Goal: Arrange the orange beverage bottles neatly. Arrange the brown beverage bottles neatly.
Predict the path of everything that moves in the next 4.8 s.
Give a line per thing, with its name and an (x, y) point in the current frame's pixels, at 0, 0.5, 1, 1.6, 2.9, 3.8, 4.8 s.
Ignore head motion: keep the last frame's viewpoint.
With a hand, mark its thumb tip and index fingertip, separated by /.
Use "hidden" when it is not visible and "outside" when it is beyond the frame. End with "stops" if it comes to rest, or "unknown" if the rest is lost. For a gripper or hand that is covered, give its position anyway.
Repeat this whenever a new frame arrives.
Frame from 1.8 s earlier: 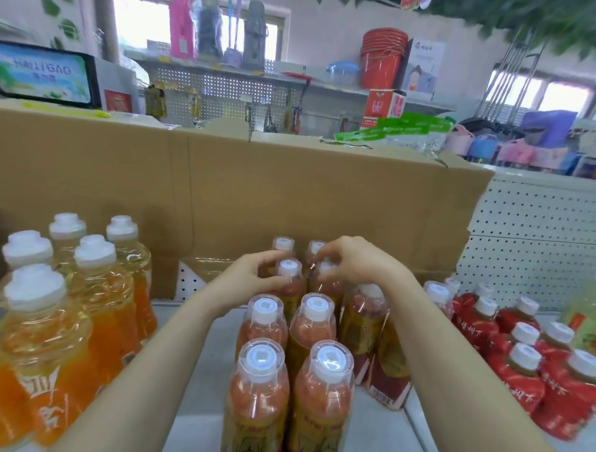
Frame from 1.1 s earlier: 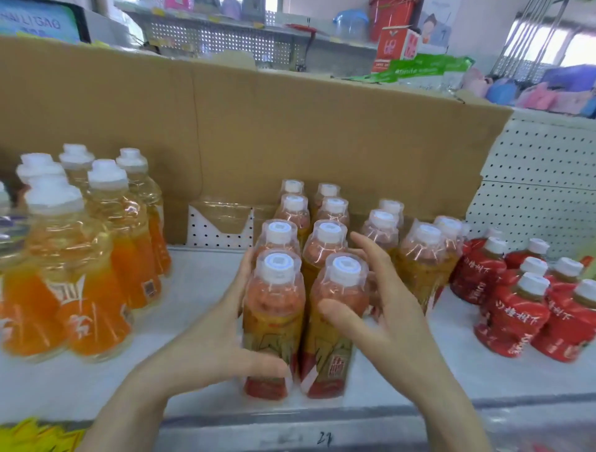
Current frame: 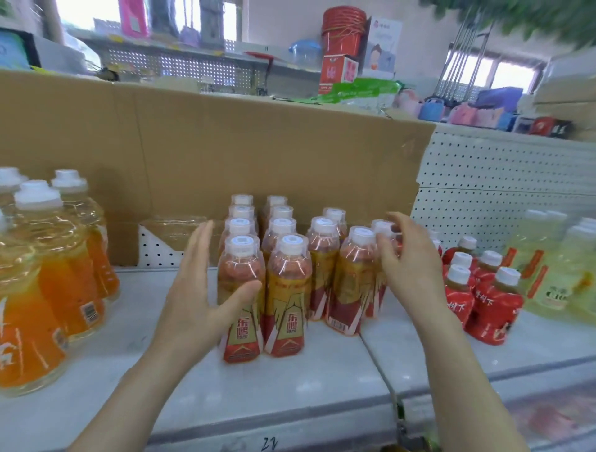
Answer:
brown drink bottle with gold label: (352, 281) (352, 281) (352, 281) (352, 281) (334, 301) (331, 296) (329, 293)
brown drink bottle with gold label: (321, 266) (329, 268) (329, 277) (336, 287) (323, 248) stops
brown drink bottle with gold label: (380, 266) (367, 252) (333, 220) (302, 212) (309, 222) stops
left hand: (262, 281)/(213, 216) (333, 222)/(336, 202) (338, 234)/(338, 214) (353, 239)/(351, 211) (303, 247)/(283, 221) (287, 312)/(228, 250) (286, 323)/(228, 252)
right hand: (384, 233)/(389, 214) (366, 218)/(367, 205) (334, 207)/(326, 199) (315, 199)/(307, 200) (350, 287)/(340, 245) (326, 291)/(337, 245) (320, 280)/(343, 240)

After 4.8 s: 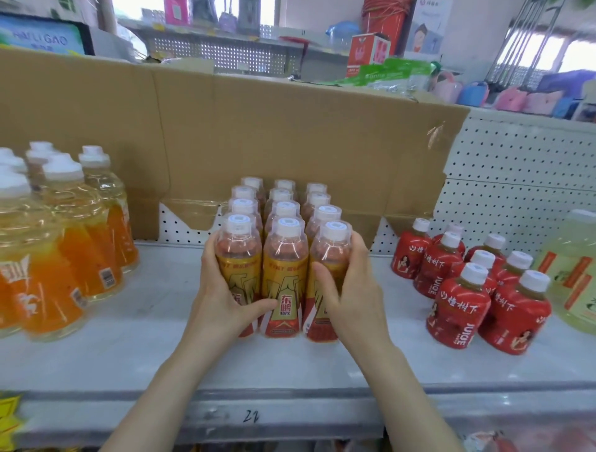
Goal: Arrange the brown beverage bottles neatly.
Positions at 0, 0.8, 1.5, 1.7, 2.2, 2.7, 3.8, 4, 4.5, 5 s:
brown drink bottle with gold label: (238, 272) (245, 285) stops
red juice bottle: (480, 265) (480, 265) (480, 265) (480, 265) (480, 265) (480, 265) (482, 278) (467, 279) (450, 266) (420, 269)
red juice bottle: (512, 268) (512, 268) (512, 268) (512, 268) (512, 268) (512, 268) (506, 272) (488, 269) (472, 270) (468, 271)
red juice bottle: (438, 265) (438, 265) (438, 265) (438, 265) (438, 265) (439, 256) (465, 236) (465, 236) (465, 236) (429, 238)
red juice bottle: (491, 247) (491, 247) (491, 247) (491, 247) (491, 247) (495, 253) (512, 248) (512, 248) (512, 248) (473, 244)
red juice bottle: (411, 249) (411, 249) (411, 249) (411, 249) (398, 251) (395, 222) stops
red juice bottle: (454, 232) (454, 232) (454, 232) (454, 232) (429, 235) (423, 230) stops
left hand: (280, 305)/(225, 230) (344, 274)/(339, 234) (491, 270)/(488, 261) (445, 223)/(442, 212) (413, 235)/(412, 222) (451, 246)/(449, 234) (492, 266)/(488, 253) (476, 266)/(469, 253) (456, 233)/(437, 232) (433, 215)/(408, 229)
right hand: (316, 265)/(345, 226) (493, 257)/(503, 234) (533, 252)/(525, 253) (485, 224)/(472, 216) (437, 231)/(427, 218) (480, 245)/(477, 239) (512, 262)/(514, 265) (499, 261)/(496, 262) (484, 247)/(480, 253) (484, 231)/(465, 223)

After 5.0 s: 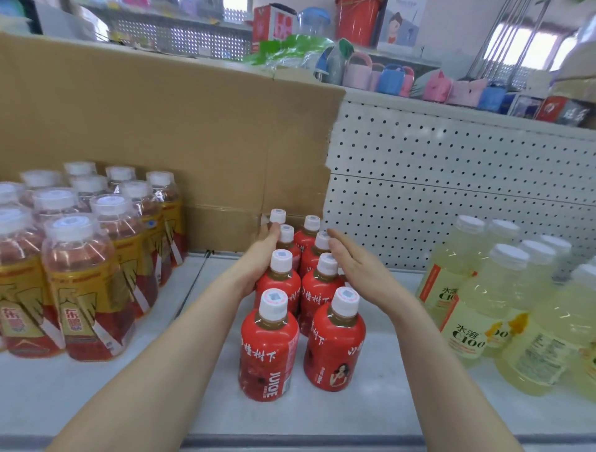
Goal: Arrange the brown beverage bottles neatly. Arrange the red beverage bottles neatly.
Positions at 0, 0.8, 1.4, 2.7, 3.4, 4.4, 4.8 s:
red juice bottle: (268, 347) (270, 347) (283, 345) (282, 334) stops
red juice bottle: (317, 252) (325, 263) stops
pale C100 lemon drink bottle: (482, 306) (482, 306) (482, 306) (482, 306) (493, 330) (440, 267) (452, 227)
pale C100 lemon drink bottle: (520, 294) (520, 294) (520, 294) (520, 294) (520, 294) (520, 294) (528, 303)
left hand: (281, 215)/(283, 231) (296, 319)/(290, 297) (314, 312)/(301, 281) (530, 300)/(491, 238) (537, 304)/(495, 266) (461, 247)/(435, 229) (553, 291)/(514, 261)
right hand: (333, 237)/(327, 226) (342, 305)/(336, 288) (333, 302)/(343, 296) (576, 298)/(589, 266) (508, 225)/(487, 204) (499, 234)/(485, 227) (504, 227)/(483, 221)

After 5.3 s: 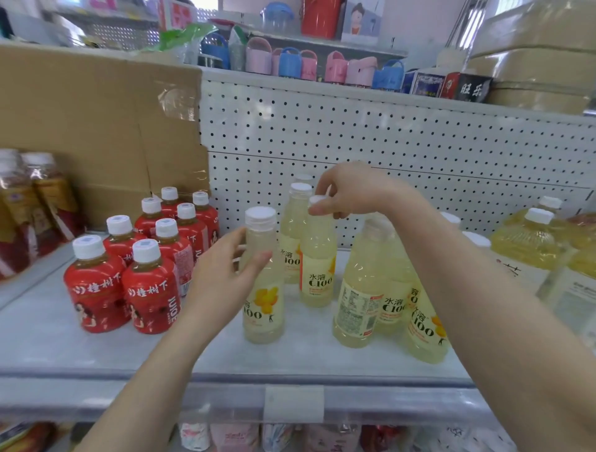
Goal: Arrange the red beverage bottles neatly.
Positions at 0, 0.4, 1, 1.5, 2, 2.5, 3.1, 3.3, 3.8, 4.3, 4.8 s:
pale C100 lemon drink bottle: (319, 253) (300, 257) (344, 239) stops
pale C100 lemon drink bottle: (263, 278) (274, 285) (327, 273) (327, 273) (327, 273) (327, 273) (288, 281) (285, 282) (284, 282) (295, 280) (295, 280)
pale C100 lemon drink bottle: (363, 284) (363, 284) (368, 288) (347, 306) (341, 307) (339, 308) (340, 301) (351, 269) (336, 246) (384, 221) (384, 221)
pale C100 lemon drink bottle: (382, 211) (382, 211) (382, 211) (382, 211) (382, 211) (333, 234) (336, 184) stops
pale C100 lemon drink bottle: (433, 317) (433, 317) (433, 317) (433, 317) (433, 317) (433, 317) (433, 317) (433, 317) (433, 317) (433, 317) (467, 287)
left hand: (269, 248)/(265, 227) (286, 256)/(284, 229) (394, 256)/(375, 209) (367, 273)/(351, 224) (358, 276)/(333, 227) (350, 273)/(324, 229) (301, 243)/(284, 227) (302, 245)/(289, 233) (300, 255)/(285, 239) (396, 257)/(390, 217) (426, 266)/(416, 249)
right hand: (309, 209)/(320, 201) (293, 211)/(303, 196) (430, 257)/(445, 235) (425, 234)/(432, 211) (415, 231)/(426, 199) (335, 196)/(326, 180) (317, 276)/(337, 234) (336, 245)/(343, 206) (340, 219)/(330, 186) (477, 211)/(474, 188) (458, 248)/(468, 224)

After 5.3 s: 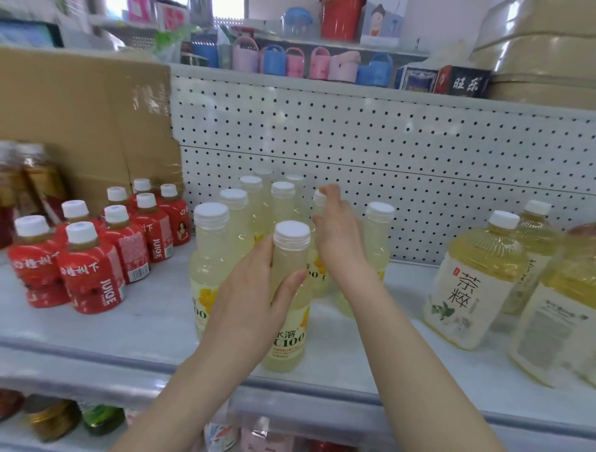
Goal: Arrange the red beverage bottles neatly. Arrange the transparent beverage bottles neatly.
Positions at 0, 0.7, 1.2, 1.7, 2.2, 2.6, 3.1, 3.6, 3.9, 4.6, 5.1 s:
pale C100 lemon drink bottle: (237, 224) (237, 224) (237, 224) (237, 224) (237, 224) (218, 240) (226, 250) (229, 251) (233, 249) (238, 241) (232, 246)
pale C100 lemon drink bottle: (210, 266) (210, 266) (210, 266) (213, 273) (213, 282) (317, 281) (313, 264) (313, 264) (313, 264) (316, 261) (315, 258)
pale C100 lemon drink bottle: (288, 298) (287, 298) (286, 299) (296, 283) (275, 255) stops
pale C100 lemon drink bottle: (372, 247) (363, 264) (321, 251) (237, 203) (237, 203) (237, 203) (237, 203) (237, 203) (295, 201) (323, 211) (323, 211)
pale C100 lemon drink bottle: (319, 247) (324, 186) stops
left hand: (305, 269)/(294, 249) (304, 271)/(293, 244) (303, 272)/(289, 239) (229, 250)/(214, 218) (223, 255)/(227, 228) (252, 248)/(232, 211) (242, 235)/(224, 193) (240, 234)/(221, 188) (250, 227)/(233, 180) (276, 279)/(220, 199) (249, 235)/(234, 207)
right hand: (324, 218)/(321, 194) (372, 216)/(385, 202) (326, 212)/(331, 192) (287, 243)/(310, 212) (270, 221)/(288, 188) (332, 242)/(338, 216) (315, 245)/(329, 204) (322, 188)/(336, 182) (310, 198)/(332, 202) (311, 246)/(333, 232) (310, 232)/(332, 226)

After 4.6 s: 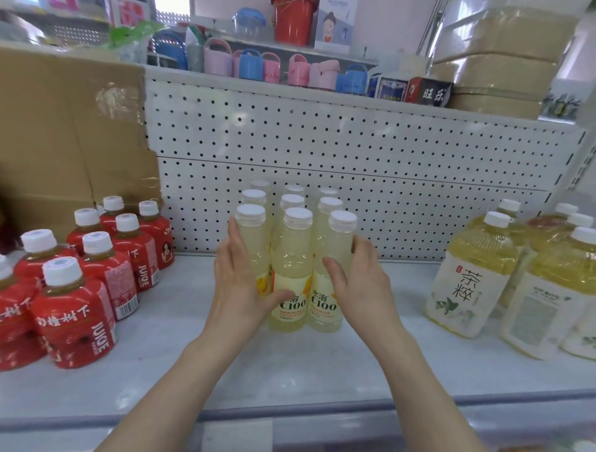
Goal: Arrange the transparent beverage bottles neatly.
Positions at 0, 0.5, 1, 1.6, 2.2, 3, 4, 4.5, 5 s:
pale C100 lemon drink bottle: (253, 261) (247, 267) (247, 267) (266, 272) stops
large tea bottle with white label: (472, 275) (472, 275) (472, 275) (472, 275) (475, 277) (486, 296) (481, 297) (552, 314) (533, 299)
large tea bottle with white label: (549, 294) (549, 294) (549, 294) (549, 294) (575, 294) (530, 269) (556, 272) (554, 237) (541, 230)
large tea bottle with white label: (510, 216) (510, 216) (510, 216) (510, 216) (510, 216) (510, 216) (471, 224) (529, 227) (529, 227)
left hand: (295, 296)/(229, 217) (265, 253)/(242, 224) (263, 253)/(247, 230) (312, 264)/(301, 221) (527, 257)/(488, 226) (551, 284)/(499, 233) (535, 285)/(491, 231) outside/(548, 244) outside/(529, 235)
right hand: (327, 258)/(344, 241) (328, 244)/(344, 236) (328, 245)/(340, 238) (447, 254)/(450, 233) (536, 277)/(583, 238) (490, 239)/(515, 224) (486, 197)/(481, 212) (546, 249)/(531, 226) outside

